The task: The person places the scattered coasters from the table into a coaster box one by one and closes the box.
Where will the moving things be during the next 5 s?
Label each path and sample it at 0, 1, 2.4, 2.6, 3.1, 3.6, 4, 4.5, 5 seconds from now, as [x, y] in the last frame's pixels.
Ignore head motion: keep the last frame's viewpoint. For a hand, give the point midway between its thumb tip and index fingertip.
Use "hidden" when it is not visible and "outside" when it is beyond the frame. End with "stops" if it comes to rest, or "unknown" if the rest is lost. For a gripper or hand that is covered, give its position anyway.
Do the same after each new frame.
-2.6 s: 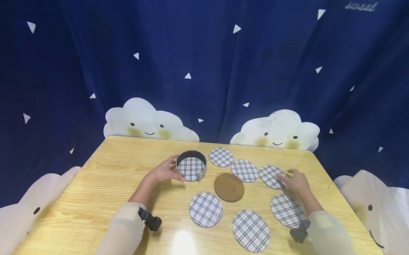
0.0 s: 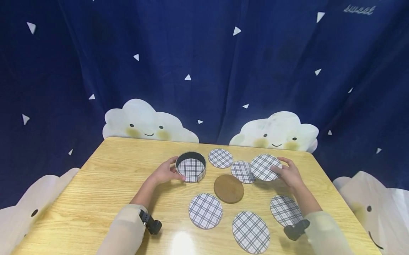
round plaid coaster: [267, 167] [244, 167] [221, 164] [217, 163] [207, 163] [199, 163] [194, 164] [192, 164] [190, 164]
right hand: [276, 161] [254, 162] [231, 159] [225, 157] [216, 156] [208, 156] [204, 156] [201, 156] [199, 156]

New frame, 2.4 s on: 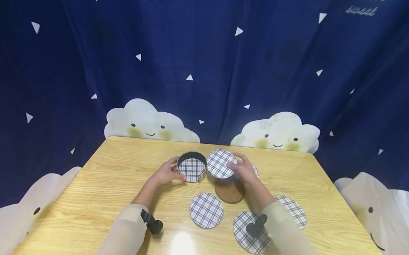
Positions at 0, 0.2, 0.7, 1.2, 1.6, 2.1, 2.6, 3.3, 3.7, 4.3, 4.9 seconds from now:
round plaid coaster: [222, 164] [218, 163] [208, 162] [200, 162] [196, 163] [193, 164] stops
right hand: [232, 159] [226, 157] [217, 156] [209, 156] [206, 156] [202, 156] [200, 156] [199, 157] [200, 158] [200, 159] [202, 160]

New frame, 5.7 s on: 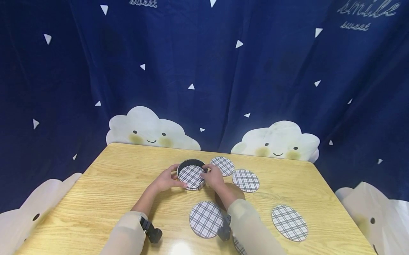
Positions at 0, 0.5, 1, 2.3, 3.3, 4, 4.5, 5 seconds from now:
round plaid coaster: [289, 222] [289, 222] [289, 222] [289, 222] [291, 222] [292, 217] [291, 212] [281, 202]
right hand: [204, 170] [211, 167] [233, 166] [282, 201] [287, 211] [292, 206] [290, 200] [279, 189]

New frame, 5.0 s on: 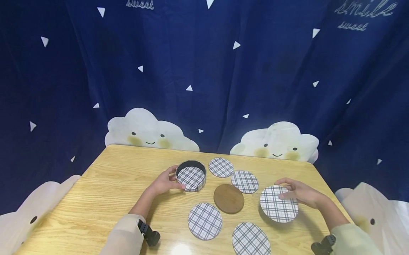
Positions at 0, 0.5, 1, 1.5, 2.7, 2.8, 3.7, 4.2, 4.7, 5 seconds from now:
round plaid coaster: [279, 203] [267, 195] [255, 189] [245, 182] [224, 176] [222, 175] [204, 172] [195, 172] [192, 172] [190, 172]
right hand: [278, 190] [269, 182] [258, 175] [250, 170] [230, 166] [228, 165] [213, 163] [206, 162] [202, 162] [201, 163]

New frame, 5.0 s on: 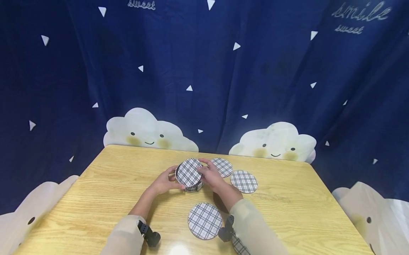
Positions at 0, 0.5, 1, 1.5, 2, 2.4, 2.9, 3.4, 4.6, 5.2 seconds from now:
right hand: [200, 163] [199, 164] [199, 165] [200, 165] [202, 168] [203, 169] [202, 170] [206, 168] [244, 167] [257, 174]

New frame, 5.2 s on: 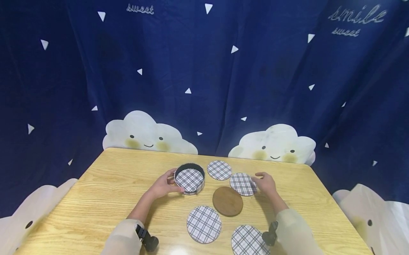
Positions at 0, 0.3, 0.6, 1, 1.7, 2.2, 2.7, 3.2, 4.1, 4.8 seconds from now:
round plaid coaster: [243, 184] [243, 184] [243, 184] [243, 184] [245, 182] [247, 178] [243, 175] [236, 174] [223, 172] [213, 171]
right hand: [257, 176] [256, 179] [255, 181] [254, 182] [257, 178] [259, 172] [255, 169] [248, 167] [235, 165] [225, 164]

